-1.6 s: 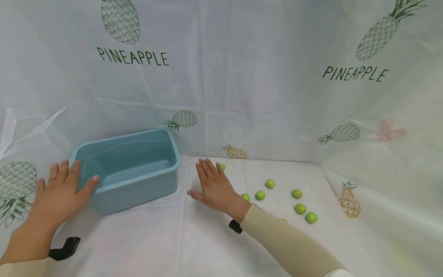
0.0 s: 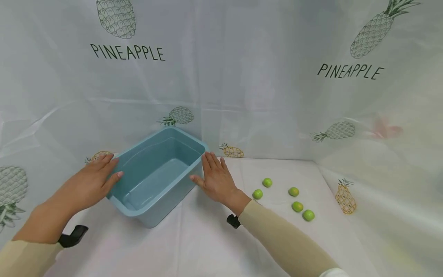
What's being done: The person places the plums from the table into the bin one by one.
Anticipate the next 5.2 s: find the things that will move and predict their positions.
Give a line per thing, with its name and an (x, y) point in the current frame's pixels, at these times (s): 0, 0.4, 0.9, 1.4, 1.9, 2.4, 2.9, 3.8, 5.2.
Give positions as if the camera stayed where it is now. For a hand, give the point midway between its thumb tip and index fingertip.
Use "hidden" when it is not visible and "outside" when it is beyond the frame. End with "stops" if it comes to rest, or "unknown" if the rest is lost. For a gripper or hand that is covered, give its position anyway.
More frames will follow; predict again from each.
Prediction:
blue plastic bin: (157, 175) (155, 173) (158, 175) (170, 177) (178, 180) (180, 184) (182, 198) (186, 200) (188, 201)
left hand: (116, 169) (126, 153) (128, 162) (139, 180) (149, 188) (151, 188) (157, 176) (158, 178) (154, 177)

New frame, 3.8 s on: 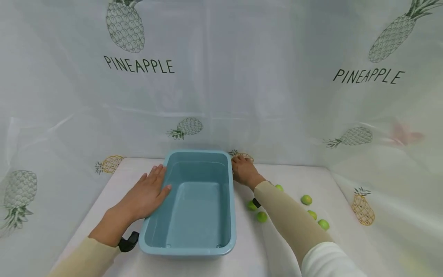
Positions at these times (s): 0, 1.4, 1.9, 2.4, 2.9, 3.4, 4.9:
green plum: hidden hidden (238, 167) (244, 166) (235, 156) (202, 175) (200, 191)
right hand: (231, 170) (233, 171) (242, 171) (249, 170) (240, 158) (207, 178) (202, 194)

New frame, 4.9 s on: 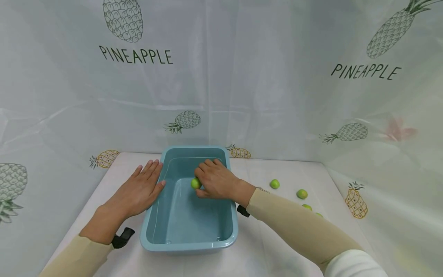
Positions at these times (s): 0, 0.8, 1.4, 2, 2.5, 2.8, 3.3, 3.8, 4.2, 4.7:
green plum: (196, 183) (178, 197) stops
green plum: (257, 209) (257, 209) (257, 209) (257, 209) (257, 209) (258, 210) (259, 208) (262, 196) (257, 179) (226, 169)
right hand: (198, 186) (198, 179) (233, 168) (260, 197) (264, 212) (262, 213) (264, 213) (267, 197) (261, 181) (229, 171)

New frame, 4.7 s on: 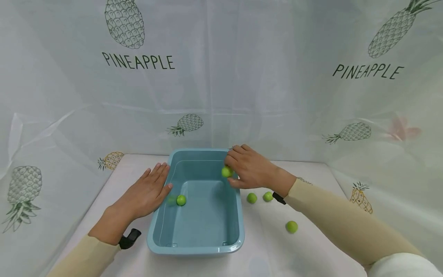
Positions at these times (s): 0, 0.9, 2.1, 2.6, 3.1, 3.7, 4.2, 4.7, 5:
green plum: (227, 172) (199, 190) (199, 192) (198, 208) stops
right hand: (231, 173) (200, 192) (201, 195) (201, 194) (201, 186) (230, 164) (255, 184) (254, 199) (253, 199)

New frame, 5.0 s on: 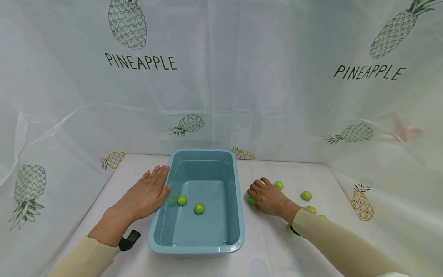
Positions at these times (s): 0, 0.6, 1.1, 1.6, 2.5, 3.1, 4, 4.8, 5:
green plum: (251, 199) (254, 192) (253, 182) (250, 173) (216, 165) (200, 178) (209, 194) stops
right hand: (254, 200) (257, 193) (257, 183) (256, 174) (221, 165) (205, 178) (205, 180) (228, 166) (246, 165)

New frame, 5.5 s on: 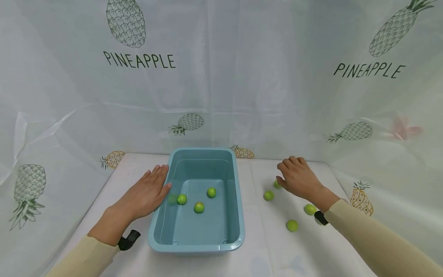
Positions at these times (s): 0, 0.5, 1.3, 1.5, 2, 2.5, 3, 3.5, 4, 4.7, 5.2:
green plum: hidden (321, 218) (320, 217) (321, 217) (324, 204) (311, 191) (299, 183) (282, 173) (258, 164) (213, 171) (206, 178)
right hand: (284, 176) (320, 197) (326, 222) (327, 222) (331, 207) (317, 194) (304, 185) (288, 175) (262, 165) (215, 173) (207, 181)

